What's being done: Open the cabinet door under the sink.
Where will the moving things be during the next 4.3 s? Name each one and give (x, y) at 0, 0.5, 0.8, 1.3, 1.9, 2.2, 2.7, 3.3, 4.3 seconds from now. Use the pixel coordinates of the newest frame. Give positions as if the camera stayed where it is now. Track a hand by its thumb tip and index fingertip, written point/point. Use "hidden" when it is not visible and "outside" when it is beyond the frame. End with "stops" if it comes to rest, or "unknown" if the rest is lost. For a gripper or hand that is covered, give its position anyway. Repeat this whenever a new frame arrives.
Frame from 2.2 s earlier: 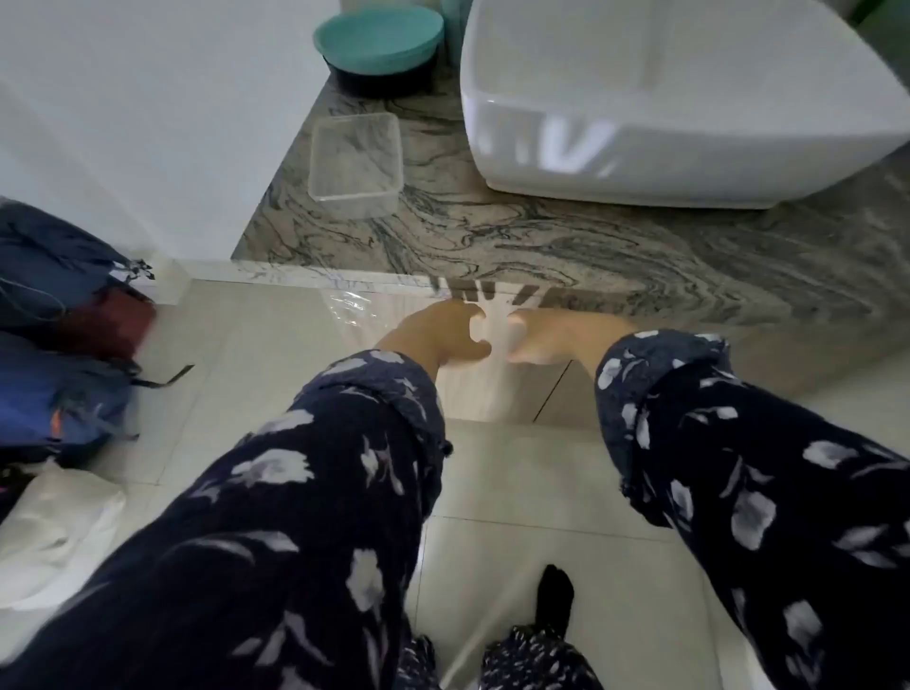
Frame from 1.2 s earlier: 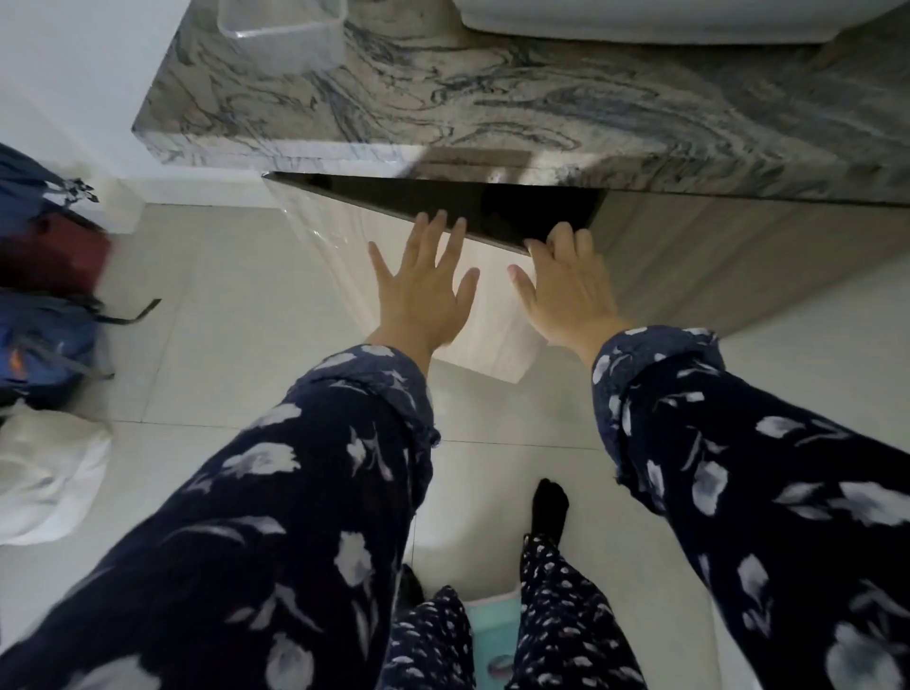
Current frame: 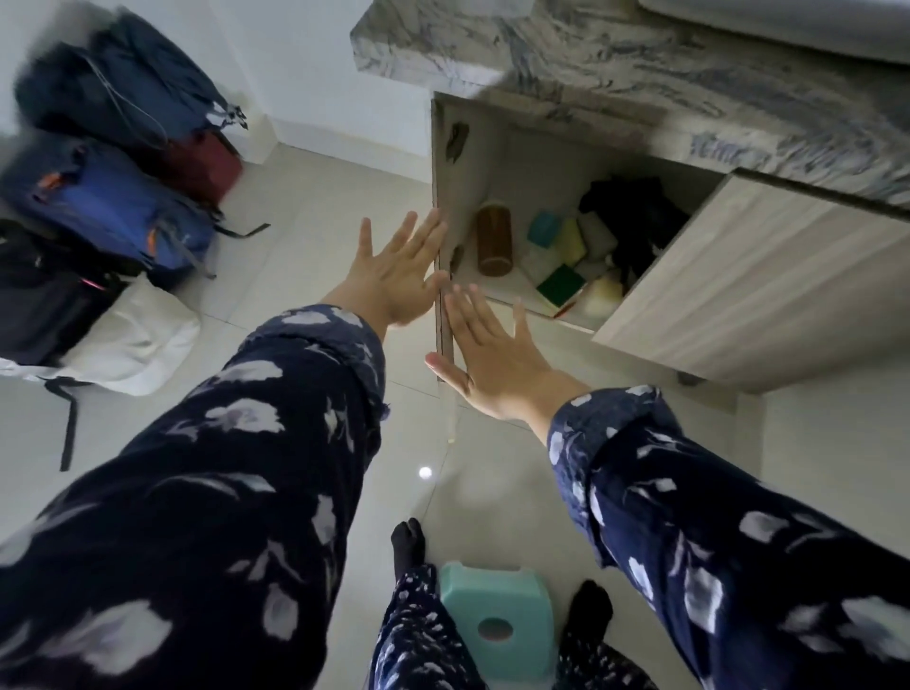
wood-grain cabinet door: (442, 277) (378, 262) stops
wood-grain cabinet door: (768, 285) (768, 285) (768, 285) (768, 285) (827, 288) (832, 294) (814, 350) (894, 431) outside
left hand: (446, 266)/(443, 217) (359, 254)/(371, 205) (409, 259)/(417, 203) (626, 262)/(641, 220) (725, 230)/(701, 187) (741, 236)/(707, 198) (727, 345)/(753, 307) (897, 540)/outside outside
right hand: (428, 352)/(449, 289) (330, 335)/(358, 276) (432, 308)/(445, 262) (686, 280)/(705, 232) (762, 240)/(794, 187) (771, 225)/(798, 192) (787, 306)/(818, 292) outside outside

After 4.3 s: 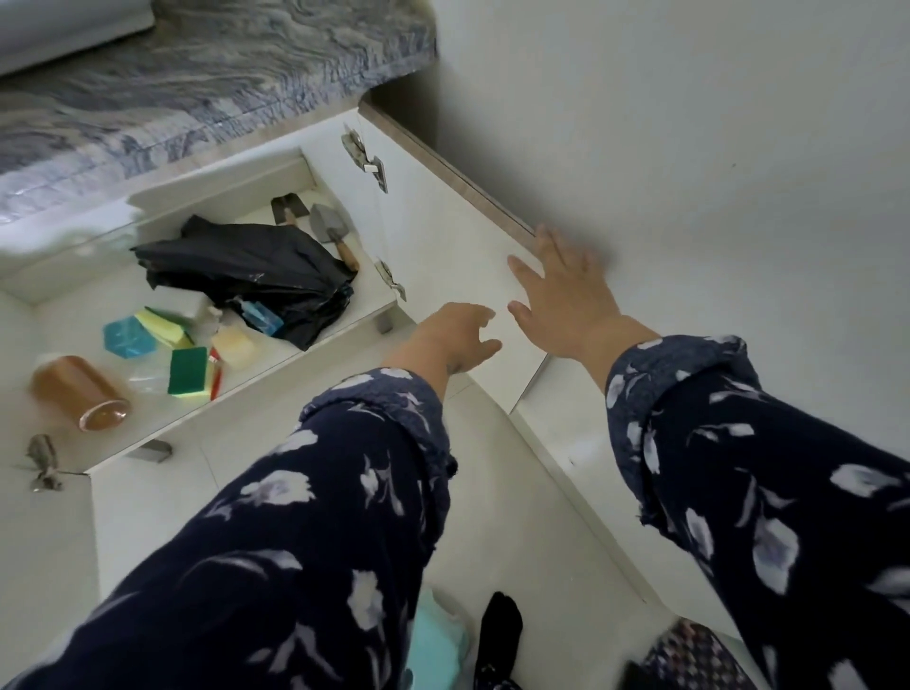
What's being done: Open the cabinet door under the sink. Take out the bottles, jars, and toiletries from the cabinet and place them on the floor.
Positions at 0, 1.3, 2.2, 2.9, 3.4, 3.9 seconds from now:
wood-grain cabinet door: (462, 256) (223, 298) hidden hidden hidden hidden
large orange pump bottle: (81, 393) (81, 393) (81, 393) (76, 394) (117, 455) (167, 508)
left hand: (500, 336)/(488, 304) outside (79, 420)/(65, 420) (99, 391)/(71, 401) (167, 451)/(74, 472) (205, 502)/(129, 527)
right hand: (512, 297)/(514, 250) outside/(15, 424) (85, 402)/(91, 389) (50, 402)/(67, 355) (107, 473)/(78, 414) (163, 523)/(138, 479)

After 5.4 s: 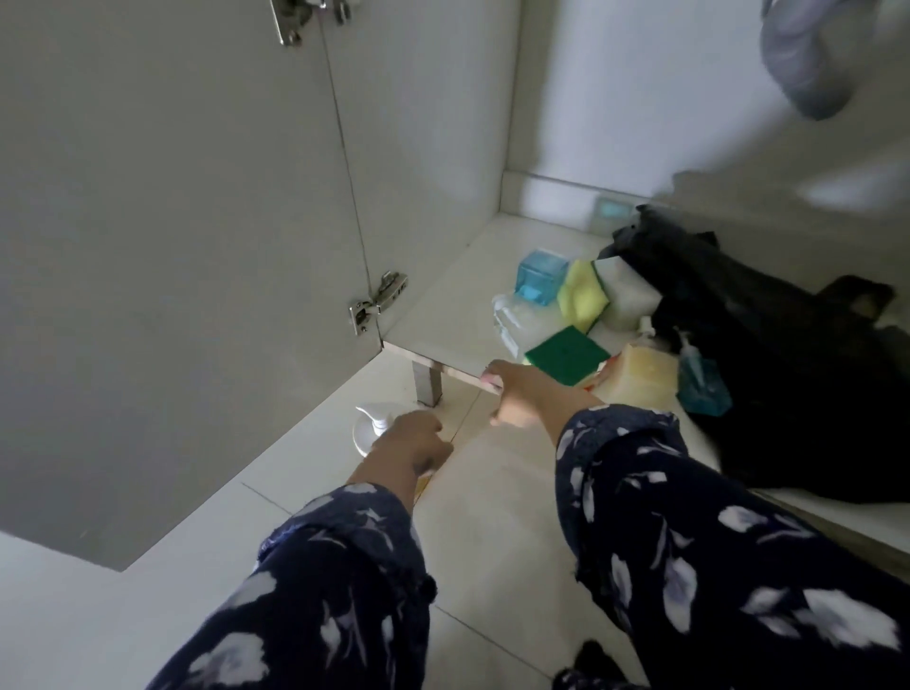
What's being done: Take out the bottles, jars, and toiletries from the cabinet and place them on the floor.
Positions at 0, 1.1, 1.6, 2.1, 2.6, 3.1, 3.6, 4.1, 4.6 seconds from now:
green and yellow sponge: (566, 356) (566, 356) (580, 352) (570, 332) (413, 476) (306, 552) (287, 545) stops
green and yellow sponge: (583, 294) (583, 294) (580, 294) (585, 269) (452, 406) (348, 505) (346, 500) (338, 510) (347, 507)
left hand: (444, 445)/(438, 427) (567, 341)/(547, 330) (601, 368)/(574, 328) (584, 354)/(565, 306) (432, 497)/(403, 446) (323, 557)/(295, 538) (310, 551)/(272, 530) (300, 551)/(268, 535) (420, 477)/(420, 460)
right hand: (492, 418)/(482, 379) (609, 364)/(639, 358) (582, 291)/(596, 273) (604, 265)/(597, 236) (485, 421)/(451, 382) (377, 522)/(345, 503) (386, 549)/(350, 533) (366, 532)/(335, 519) (516, 482)/(496, 459)

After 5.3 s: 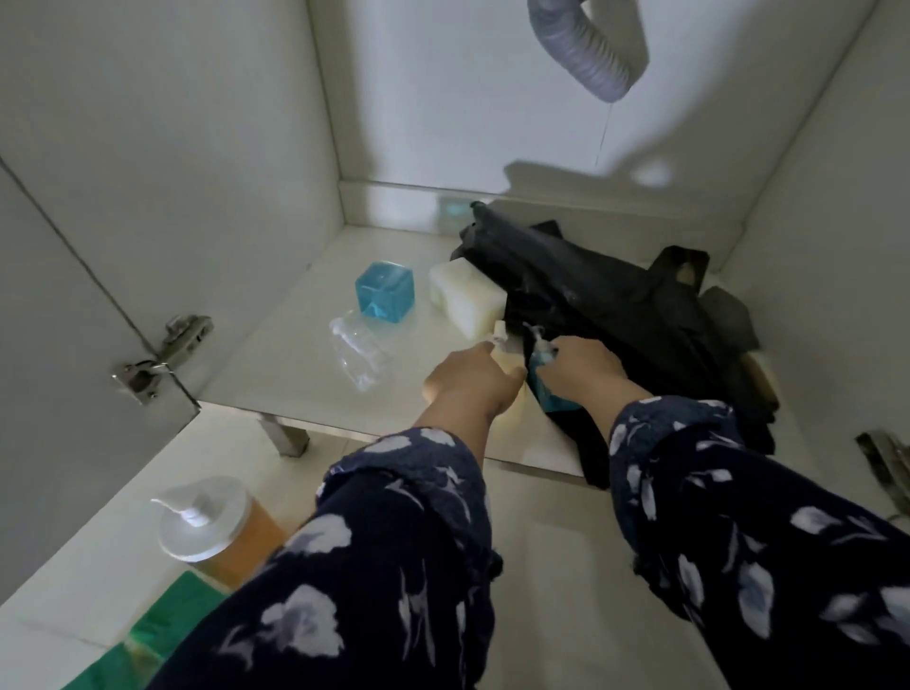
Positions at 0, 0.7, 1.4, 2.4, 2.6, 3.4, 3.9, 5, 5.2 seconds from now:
small yellow pump bottle: (506, 364) (476, 380) (320, 590) (335, 520) stops
slim blue pump bottle: (549, 377) (542, 377) (385, 565) (373, 529) stops
red and white toothpaste tube: (453, 378) (453, 378) (453, 378) (453, 378) (453, 378) (478, 353) (455, 357) (293, 627) (277, 665)
red toothbrush: (432, 422) (432, 422) (432, 422) (432, 422) (432, 422) (467, 406) (442, 414) (375, 672) outside
left hand: (523, 362)/(488, 339) (513, 393)/(467, 356) (348, 603)/(296, 556) (338, 546)/(313, 517) (322, 557)/(309, 514) (477, 364)/(475, 350) (425, 361)/(440, 345) outside/(298, 621) outside/(275, 659)
right hand: (541, 363)/(549, 354) (519, 388)/(554, 339) (371, 580)/(394, 522) (364, 540)/(372, 504) (393, 563)/(388, 503) (467, 413)/(467, 404) (480, 380)/(484, 371) (353, 614)/(348, 589) (328, 650)/(317, 628)

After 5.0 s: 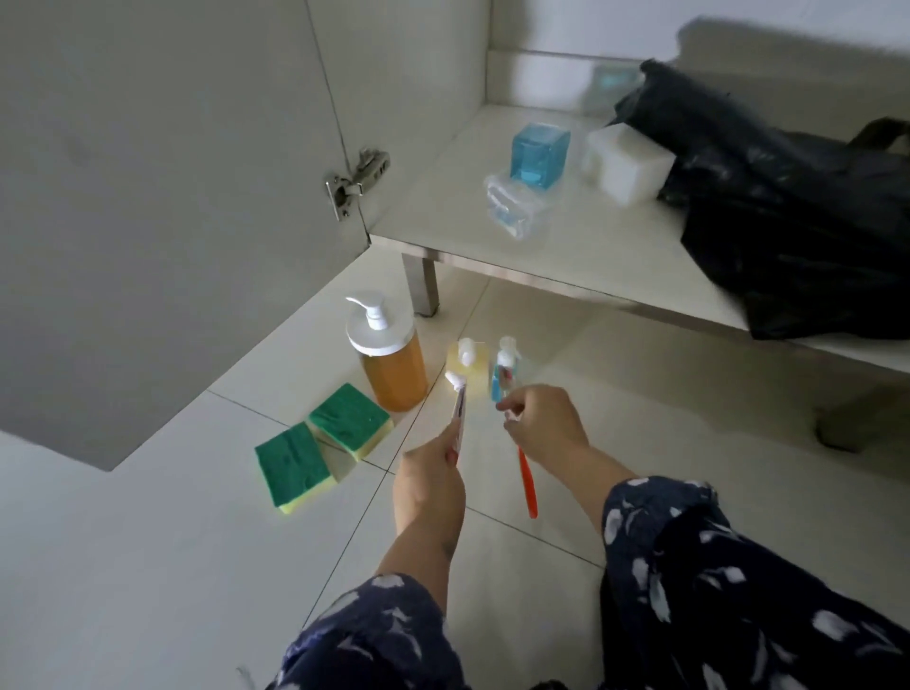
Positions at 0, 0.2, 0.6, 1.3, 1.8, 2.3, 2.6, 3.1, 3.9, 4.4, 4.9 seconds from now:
red and white toothpaste tube: (458, 413) (432, 452) (426, 441) hidden hidden hidden hidden hidden (418, 432) stops
red toothbrush: (522, 462) (486, 487) (473, 485) hidden hidden hidden hidden hidden (471, 499) stops
small clear pump bottle: (515, 206) (515, 206) (515, 206) (515, 206) (515, 206) (515, 185) (512, 186) (495, 216) (348, 461) (332, 457) (337, 464)
square blue pump bottle: (539, 155) (539, 155) (539, 155) (539, 155) (539, 155) (535, 158) (538, 159) (559, 198) (403, 471) (378, 452) (379, 446)
left hand: (440, 452)/(462, 409) (417, 488)/(430, 447) (427, 471)/(435, 448) (505, 320)/(521, 306) (524, 184)/(513, 173) (540, 202)/(511, 191) (530, 199)/(510, 177) (509, 231)/(490, 183) (369, 476)/(339, 448) (349, 472)/(321, 444) (355, 475)/(321, 452)
right hand: (505, 416)/(497, 400) (470, 452)/(458, 437) (460, 456)/(451, 441) (612, 336)/(603, 306) (638, 182)/(630, 166) (524, 115)/(556, 120) (519, 131)/(546, 124) (541, 196)/(570, 167) (382, 484)/(413, 455) (355, 472)/(383, 435) (378, 494)/(385, 440)

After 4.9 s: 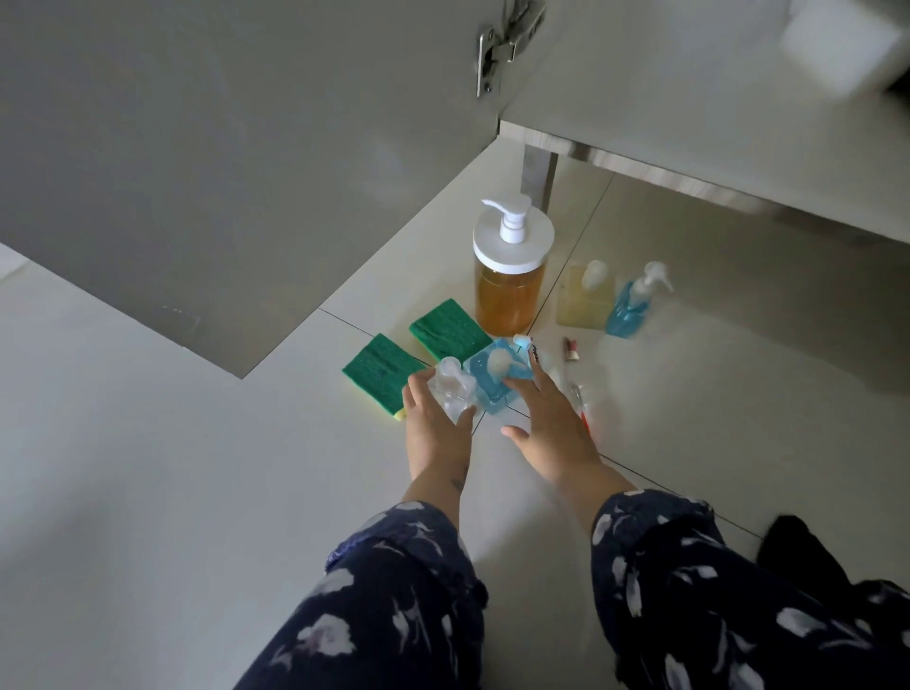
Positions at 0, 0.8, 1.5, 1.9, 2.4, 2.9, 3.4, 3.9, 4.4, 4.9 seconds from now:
small clear pump bottle: (452, 388) hidden hidden hidden hidden hidden hidden (486, 385) stops
square white pump bottle: (846, 43) (846, 43) (846, 43) (846, 43) (837, 27) (815, 113) (709, 300) (649, 393) (643, 360) (650, 356)
left hand: (475, 403)/(437, 374) (540, 401)/(522, 357) outside/(892, 182) (780, 178)/(766, 127) (776, 178)/(767, 127) (872, 5)/(765, 42) (775, 274)/(681, 219) (691, 402)/(648, 338) (670, 383)/(640, 316) (684, 383)/(647, 303)
right hand: (497, 423)/(504, 368) (601, 404)/(592, 360) outside (903, 56)/outside (879, 25)/outside (873, 87)/(886, 39) (798, 262)/(775, 231) (770, 205)/(763, 171) (768, 187)/(763, 156) (773, 203)/(764, 164)

